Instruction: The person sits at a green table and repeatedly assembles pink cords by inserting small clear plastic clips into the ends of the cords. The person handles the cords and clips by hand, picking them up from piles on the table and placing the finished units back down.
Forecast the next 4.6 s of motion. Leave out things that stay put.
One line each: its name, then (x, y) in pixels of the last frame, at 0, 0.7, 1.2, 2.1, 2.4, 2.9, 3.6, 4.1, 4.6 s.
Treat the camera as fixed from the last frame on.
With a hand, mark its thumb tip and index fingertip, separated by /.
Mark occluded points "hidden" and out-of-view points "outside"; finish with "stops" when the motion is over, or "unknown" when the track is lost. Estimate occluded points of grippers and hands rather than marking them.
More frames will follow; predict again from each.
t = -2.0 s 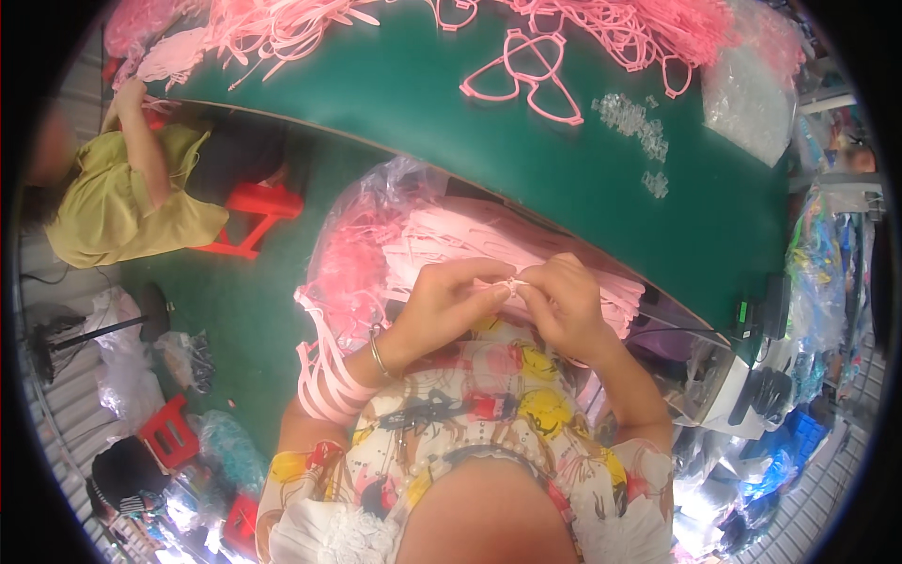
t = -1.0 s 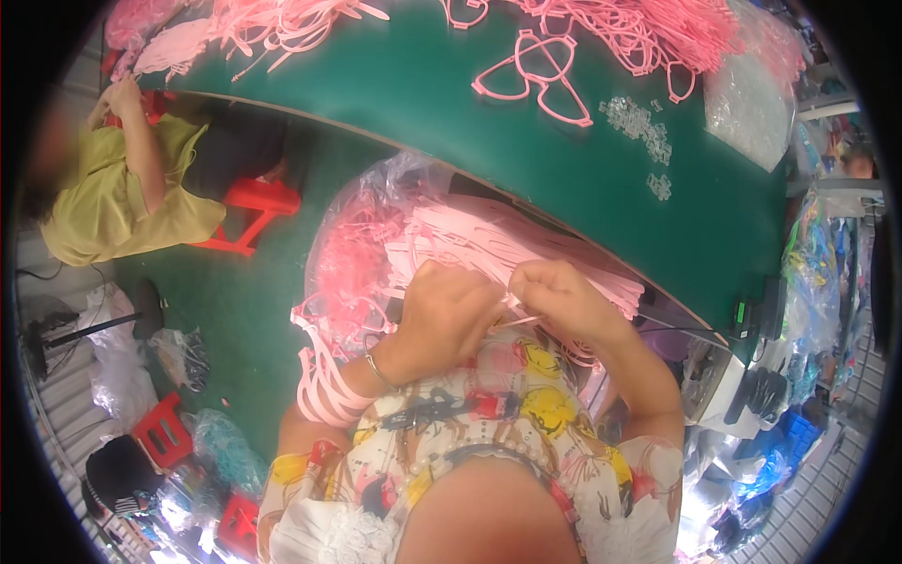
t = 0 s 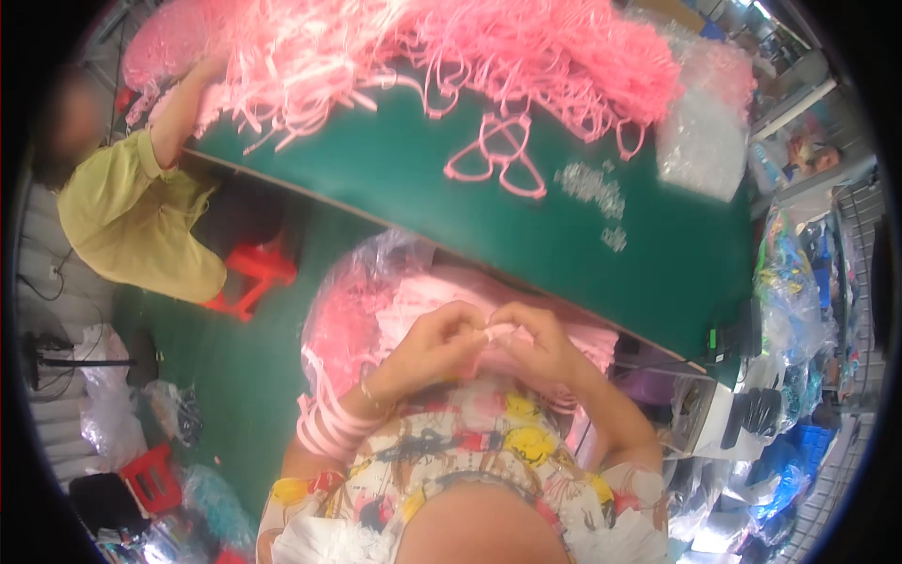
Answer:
pink goggle frame: (471, 338) (484, 264) (615, 281) (493, 311) (517, 311) (533, 319) (514, 319) (506, 326) (522, 324)
pink rubber strap: (498, 333) (503, 305) (491, 319) (482, 346) (493, 316) (503, 315) (494, 318) (497, 321) (513, 328)
left hand: (482, 338)/(480, 337) (463, 335)/(504, 329) (367, 274)/(368, 270) (436, 282)/(450, 299) (494, 296)/(509, 310) (491, 318)/(516, 290) (499, 323)/(499, 299) (488, 306)/(488, 295) (522, 333)/(505, 314)
right hand: (498, 341)/(494, 327) (504, 311)/(498, 290) (668, 327)/(648, 314) (535, 356)/(549, 301) (507, 328)/(535, 279) (525, 357)/(543, 292) (505, 350)/(520, 298) (499, 336)/(509, 303) (510, 336)/(519, 309)

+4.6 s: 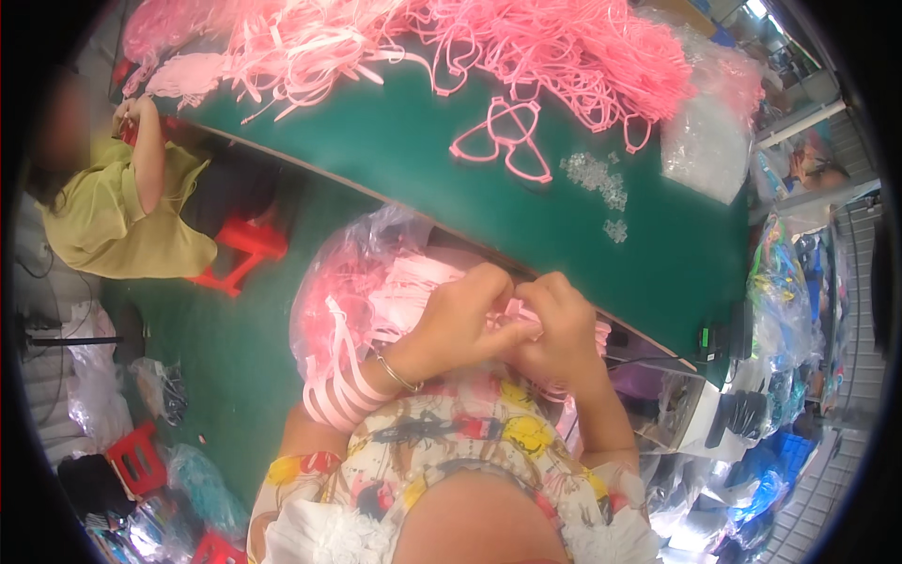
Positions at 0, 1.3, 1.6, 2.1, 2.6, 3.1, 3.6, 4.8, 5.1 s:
pink goggle frame: (521, 310) (560, 326) (555, 324) (559, 332) hidden hidden hidden (590, 357) (587, 356)
pink rubber strap: (513, 313) (530, 323) (528, 330) (525, 334) (535, 349) (558, 348) (554, 347) (550, 357) (555, 359)
small clear plastic clip: hidden hidden hidden hidden hidden (600, 227) (576, 318) (565, 349) (561, 352)
left hand: (522, 319)/(504, 299) (510, 315)/(503, 325) (506, 297)/(508, 317) (511, 301)/(512, 320) (562, 294)/(565, 282) (595, 232)/(599, 221) (572, 322)/(573, 317) (549, 346)/(558, 340) (542, 356)/(556, 343)
right hand: (508, 322)/(520, 295) (544, 338)/(548, 341) (547, 342)/(548, 342) (546, 349)/(550, 344) (557, 358)/(559, 357) (573, 358)/(579, 358) (571, 359)/(575, 354) (568, 362)/(573, 360) (564, 364)/(567, 361)

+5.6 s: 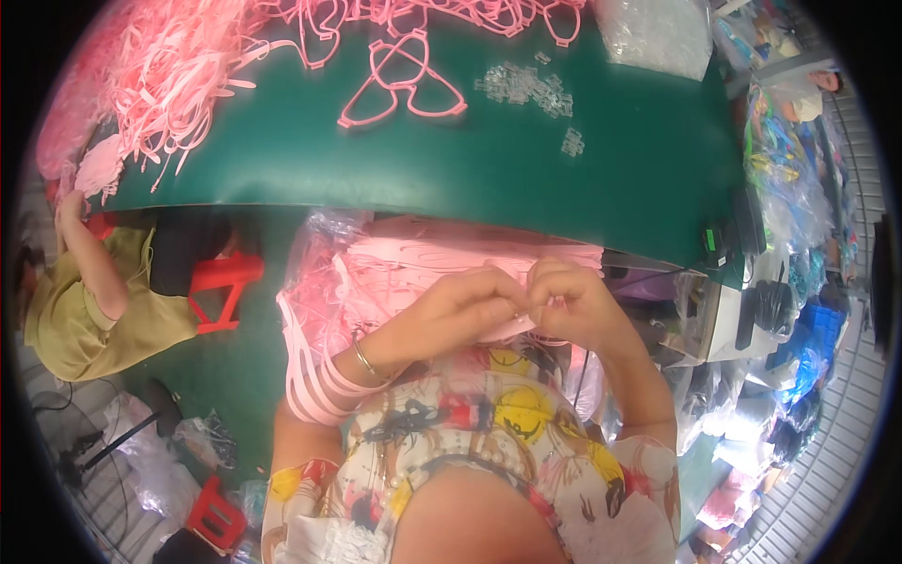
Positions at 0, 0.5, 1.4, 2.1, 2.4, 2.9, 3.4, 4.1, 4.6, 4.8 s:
pink goggle frame: hidden hidden hidden (525, 320) (525, 316) (498, 305) (486, 297) (392, 256) (285, 379) hidden
pink rubber strap: (513, 326) (516, 331) (498, 330) (497, 321) (492, 317) (487, 314) (473, 341) (364, 308) (311, 397) hidden
small clear plastic clip: (525, 321) (519, 328) (510, 328) (506, 319) (504, 314) hidden hidden (356, 276) hidden hidden
left hand: (515, 308)/(522, 302) (507, 338)/(516, 329) (483, 328)/(496, 331) (481, 322)/(499, 328) (477, 318)/(496, 323) (473, 322)/(479, 333) (465, 334)/(470, 347) (363, 289)/(391, 282) (457, 307)/(478, 285) (512, 328)/(533, 311)
right hand: (537, 315)/(534, 317) (530, 324)/(529, 327) (511, 328)/(515, 326) (487, 338)/(481, 310) (488, 335)/(488, 304) (489, 325)/(484, 308) (491, 341)/(483, 335) (430, 310)/(415, 271) (305, 401)/(288, 371) (314, 351)/(298, 333)

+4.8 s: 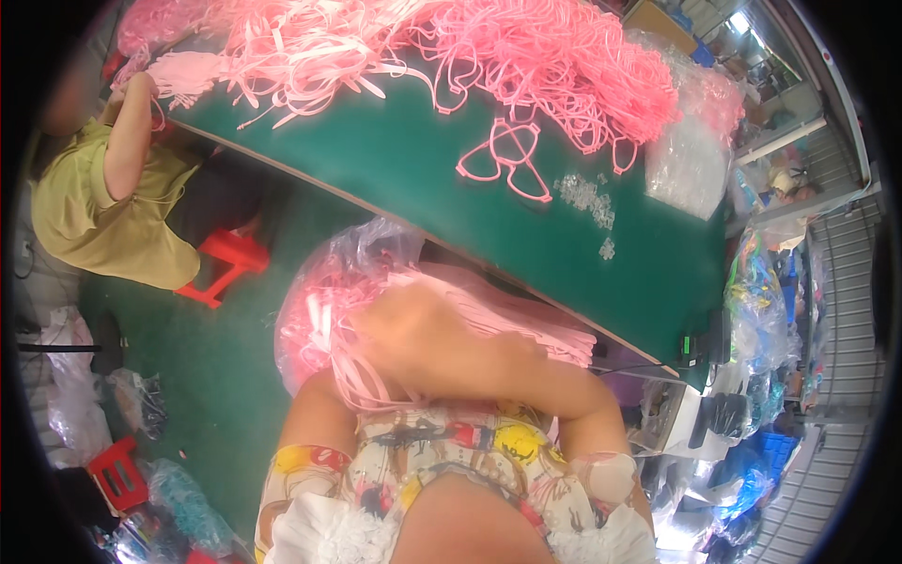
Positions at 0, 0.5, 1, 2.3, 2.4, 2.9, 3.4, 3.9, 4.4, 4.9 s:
pink goggle frame: (520, 164) (551, 147) (498, 272) (507, 373) (510, 373) (529, 390) (520, 380) (492, 369) (492, 362) (481, 354)
pink rubber strap: hidden hidden hidden hidden hidden (547, 393) (563, 379) (513, 356) (500, 356) (498, 352)
left hand: (526, 378)/(544, 370) (530, 384)/(545, 373) (483, 256)/(505, 255) (506, 361)/(508, 361) (510, 368)/(511, 367) (531, 388)/(532, 385) (520, 367)/(527, 366) (492, 354)/(502, 356) (484, 351)/(488, 357) (483, 341)/(483, 339)
right hand: (372, 342)/(362, 322) (565, 187)/(564, 176) (522, 349)/(520, 329) (541, 398)/(543, 390) (542, 398)/(542, 392) (556, 389)/(559, 383) (590, 395)/(578, 389) (519, 352)/(515, 362) (502, 355)/(500, 353) (524, 355)/(527, 352)

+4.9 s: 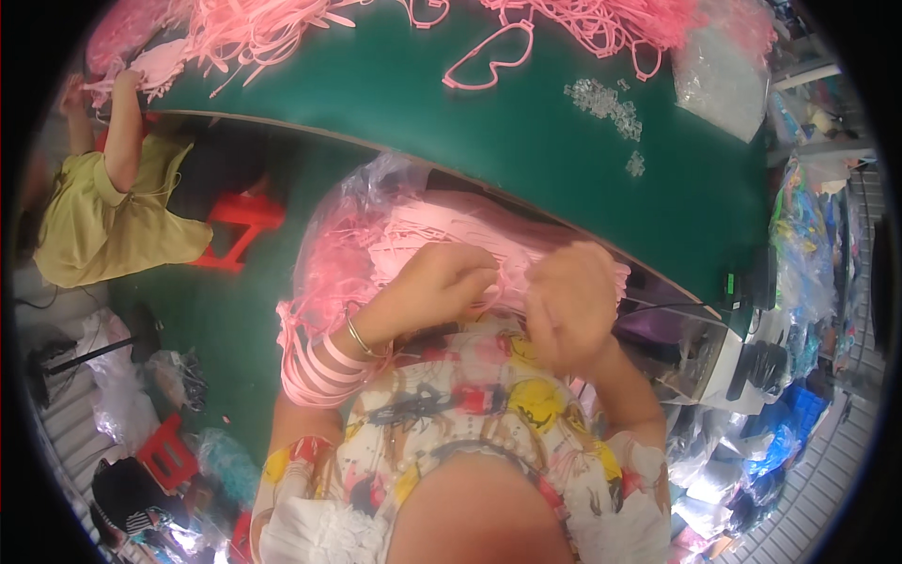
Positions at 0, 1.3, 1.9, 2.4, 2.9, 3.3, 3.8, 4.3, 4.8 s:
pink goggle frame: (486, 293) (430, 299) (485, 313) (482, 314) (474, 320) (468, 325) (459, 332) hidden hidden
pink rubber strap: (507, 289) (487, 295) (523, 327) (521, 327) (505, 302) (497, 308) (499, 328) (507, 311) (498, 291)
small clear plastic clip: hidden hidden (636, 165) (638, 179) (502, 277) (492, 292) (492, 314) (496, 302) (500, 289)
left hand: (488, 277)/(491, 275) (453, 308)/(448, 310) (503, 340)/(500, 338) (502, 340)/(498, 336) (496, 317)/(495, 313) (484, 315)/(483, 313) (485, 319)/(485, 321) (488, 313)/(499, 304) (490, 300)/(495, 274)
right hand: (534, 294)/(537, 290) (525, 279)/(508, 275) (640, 172)/(647, 168) (640, 174)/(641, 176) (509, 277)/(505, 269) (500, 294)/(494, 290) (507, 317)/(497, 312) (514, 294)/(508, 296) (508, 285)/(508, 287)

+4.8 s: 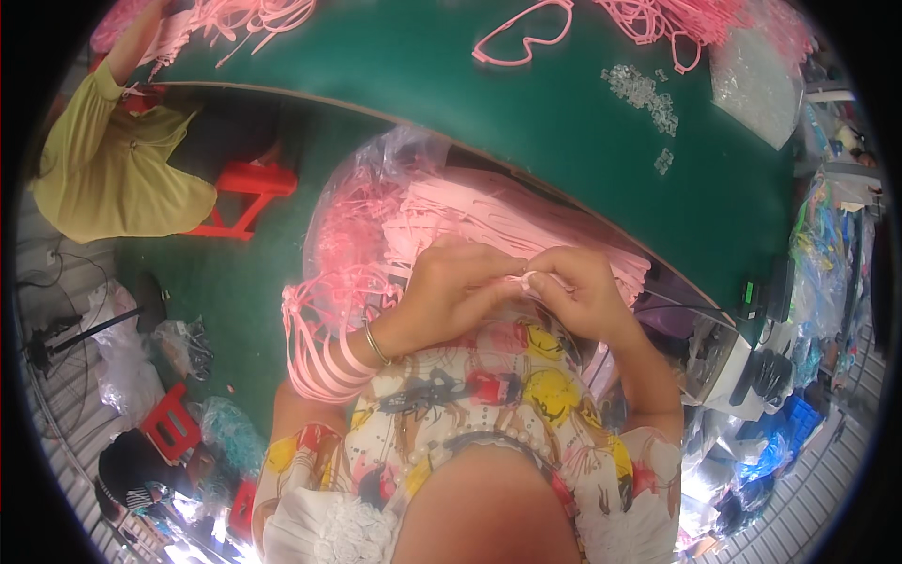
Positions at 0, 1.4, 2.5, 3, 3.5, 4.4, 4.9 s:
pink goggle frame: hidden (430, 229) (525, 226) (707, 188) (553, 256) (582, 285) (570, 283)
pink rubber strap: (521, 282) (512, 287) (508, 271) (558, 259) (543, 293) (562, 266) (549, 259)
small clear plastic clip: (524, 281) (516, 283) (564, 250) hidden hidden hidden hidden
left hand: (513, 291)/(519, 265) (503, 289)/(506, 281) (476, 251)/(473, 239) (434, 218)/(447, 199) (458, 198)/(500, 204) (549, 273)/(571, 249) (547, 270)/(556, 233)
right hand: (533, 277)/(532, 278) (519, 273)/(524, 295) (572, 245)/(560, 242) (754, 278)/(740, 281) (635, 292)/(619, 288) (557, 288)/(589, 237) (553, 284)/(579, 233)

